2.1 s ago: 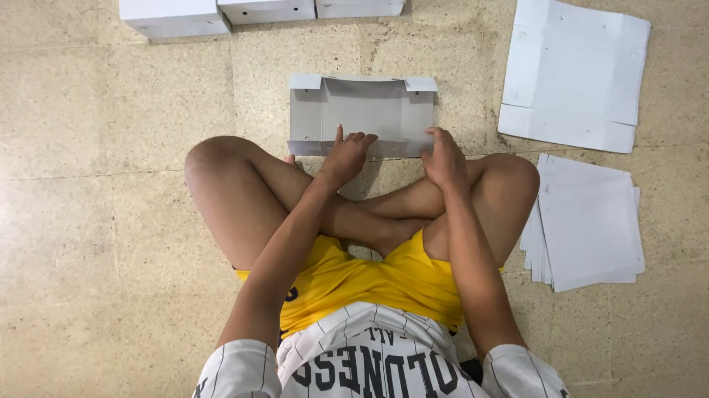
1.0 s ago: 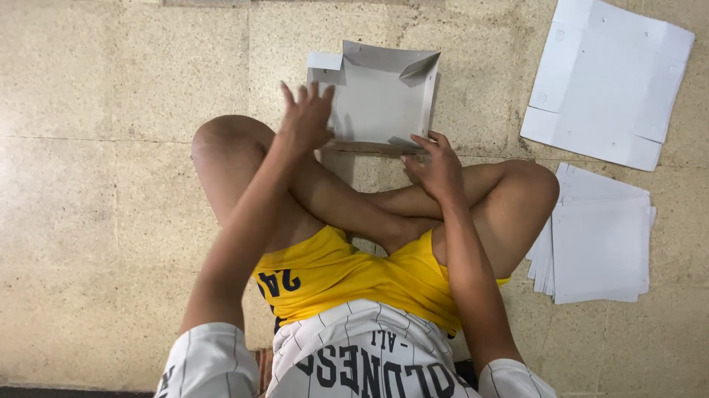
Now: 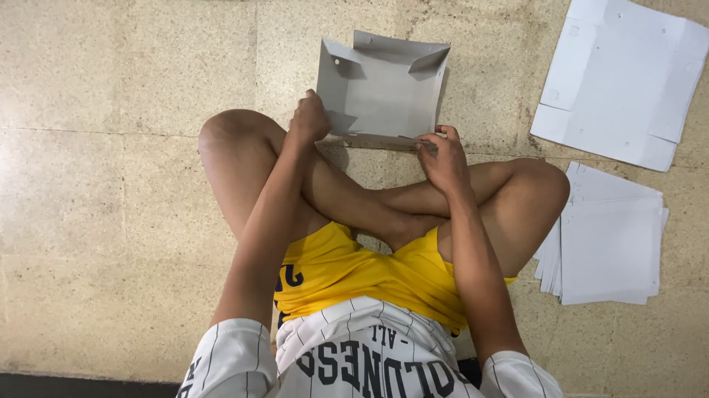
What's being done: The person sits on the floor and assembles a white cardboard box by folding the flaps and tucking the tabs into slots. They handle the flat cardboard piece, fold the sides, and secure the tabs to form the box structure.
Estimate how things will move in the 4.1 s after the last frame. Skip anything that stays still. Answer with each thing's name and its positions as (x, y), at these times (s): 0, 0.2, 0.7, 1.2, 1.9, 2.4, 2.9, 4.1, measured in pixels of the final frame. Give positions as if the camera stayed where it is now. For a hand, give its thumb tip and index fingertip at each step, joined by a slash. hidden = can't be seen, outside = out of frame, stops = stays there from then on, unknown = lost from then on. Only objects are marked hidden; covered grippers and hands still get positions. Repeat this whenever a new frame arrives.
white cardboard box with gray interior: (382, 93) (389, 88) (398, 86) (397, 86) (386, 88) (384, 92) (383, 105) (406, 87)
left hand: (323, 120)/(309, 100) (342, 120)/(329, 97) (349, 123)/(345, 95) (348, 123)/(350, 112) (355, 138)/(369, 146) (350, 126)/(374, 98) (335, 99)/(330, 91) (381, 135)/(385, 124)
right hand: (420, 144)/(418, 139) (421, 145)/(430, 114) (418, 143)/(433, 122) (417, 144)/(432, 121) (427, 127)/(444, 103) (434, 119)/(444, 93) (433, 120)/(439, 107) (499, 141)/(509, 129)

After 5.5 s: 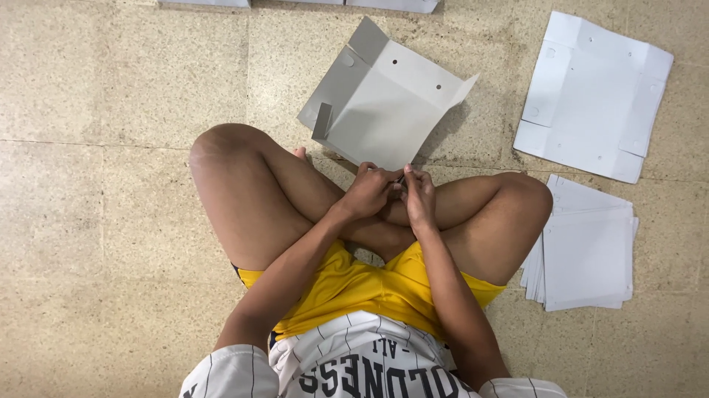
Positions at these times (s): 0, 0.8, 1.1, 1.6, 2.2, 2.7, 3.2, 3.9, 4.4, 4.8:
white cardboard box with gray interior: (382, 113) (375, 110) (374, 110) (371, 108) (369, 106) stops
left hand: (400, 184)/(404, 172) (397, 180)/(401, 166) (398, 179)/(400, 165) (395, 178)/(397, 170) (390, 178)/(396, 167) stops
right hand: (406, 166)/(406, 174) (401, 166)/(394, 176) (408, 171)/(401, 175) (404, 168)/(397, 168) (396, 175)/(396, 172) (397, 179)/(395, 180) stops

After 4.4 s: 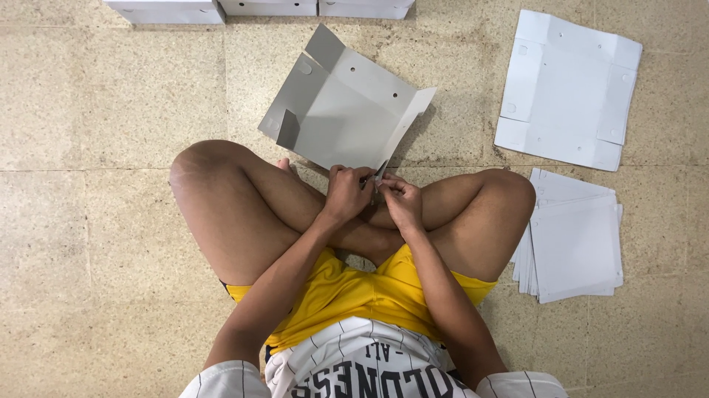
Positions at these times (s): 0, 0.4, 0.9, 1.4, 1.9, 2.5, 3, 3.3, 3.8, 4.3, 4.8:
white cardboard box with gray interior: (345, 115) (344, 112) (345, 114) (343, 111) (345, 111) (346, 112) (344, 110) (342, 109) (342, 110) (356, 109) (362, 110)
left hand: (371, 181)/(377, 174) (370, 181)/(376, 178) (369, 182)/(376, 179) (368, 176)/(373, 169) (368, 180)/(373, 171) (371, 174)/(376, 170) (374, 176)/(373, 167) (372, 181)/(371, 170) (370, 193)/(371, 171) (363, 188)/(371, 174) (363, 191)/(361, 170)

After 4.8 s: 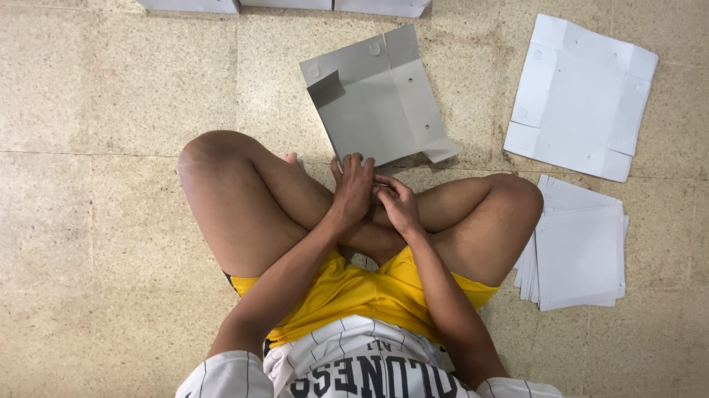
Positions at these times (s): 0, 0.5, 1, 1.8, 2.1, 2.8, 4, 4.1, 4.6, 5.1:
white cardboard box with gray interior: (373, 107) (374, 109) (371, 119) (375, 114) (375, 118) (374, 122) (357, 121) (359, 119) (354, 123) (386, 131)
left hand: (370, 188)/(369, 167) (374, 192)/(374, 169) (353, 175)/(356, 169) (374, 185)/(383, 168) (375, 189)/(379, 172) (373, 186)/(377, 174) (373, 184)/(380, 167) (371, 187)/(381, 167) (370, 183)/(376, 166) (373, 191)/(377, 181)
right hand: (374, 190)/(373, 175) (373, 191)/(373, 178) (399, 195)/(397, 179) (427, 169)/(426, 164) (428, 169)/(431, 165) (424, 171)/(423, 161) (405, 173)/(420, 143) (403, 176)/(411, 146) (383, 182)/(395, 160) (427, 155)/(459, 114)

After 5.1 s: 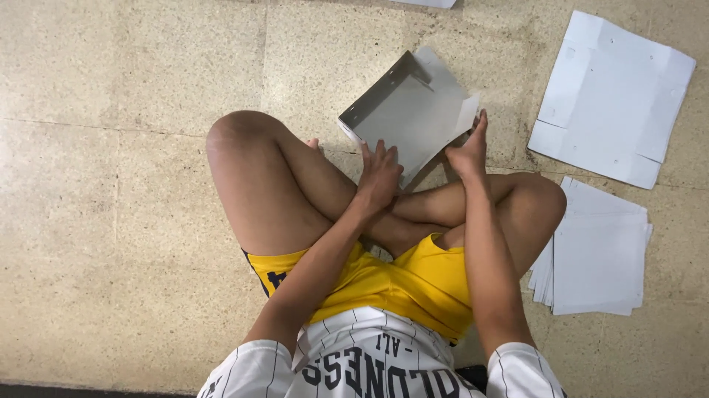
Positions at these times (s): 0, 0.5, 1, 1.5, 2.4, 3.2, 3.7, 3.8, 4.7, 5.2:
white cardboard box with gray interior: (409, 122) (416, 102) (408, 100) (403, 104) (407, 103) (420, 126) (421, 117) (412, 118) (376, 116) (374, 106)
left hand: (391, 181)/(396, 171) (381, 140)/(354, 126) (365, 132)/(347, 125) (364, 143)/(342, 122) (370, 132)/(348, 123) (403, 192)/(414, 162) (383, 164)/(388, 158) (392, 172)/(396, 167) (401, 168)/(405, 155) (422, 146)/(428, 139)
right hand: (449, 147)/(485, 107) (446, 143)/(446, 140) (441, 145)/(426, 143) (457, 130)/(457, 114) (466, 106)/(498, 105) (450, 166)/(445, 161) (448, 157)/(476, 124) (446, 158)/(479, 120) (426, 152)/(431, 146) (428, 128)/(435, 133)

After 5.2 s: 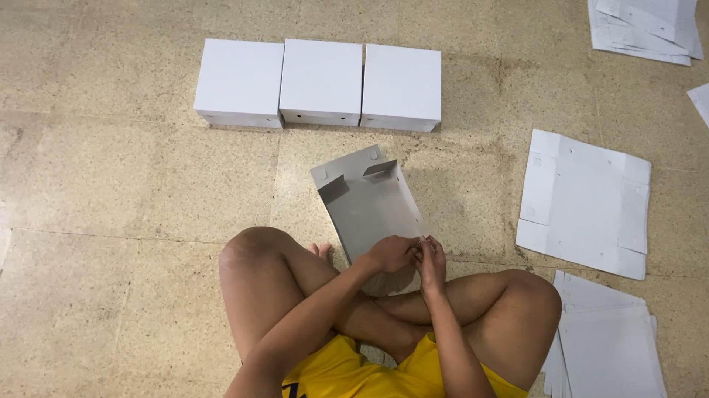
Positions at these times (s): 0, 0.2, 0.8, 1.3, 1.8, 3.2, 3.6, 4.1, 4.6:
white cardboard box with gray interior: (371, 214) (364, 218) (364, 218) (363, 216) (362, 215) (357, 212) stops
left hand: (416, 250)/(421, 242) (415, 246)/(420, 241) (416, 242)/(423, 237) (415, 240)/(422, 233) (413, 237)/(419, 232) stops
right hand: (420, 234)/(428, 236) (418, 235)/(424, 237) (420, 235)/(414, 237) (420, 236)/(417, 236) (418, 235)/(417, 236) (418, 238)/(416, 240) stops

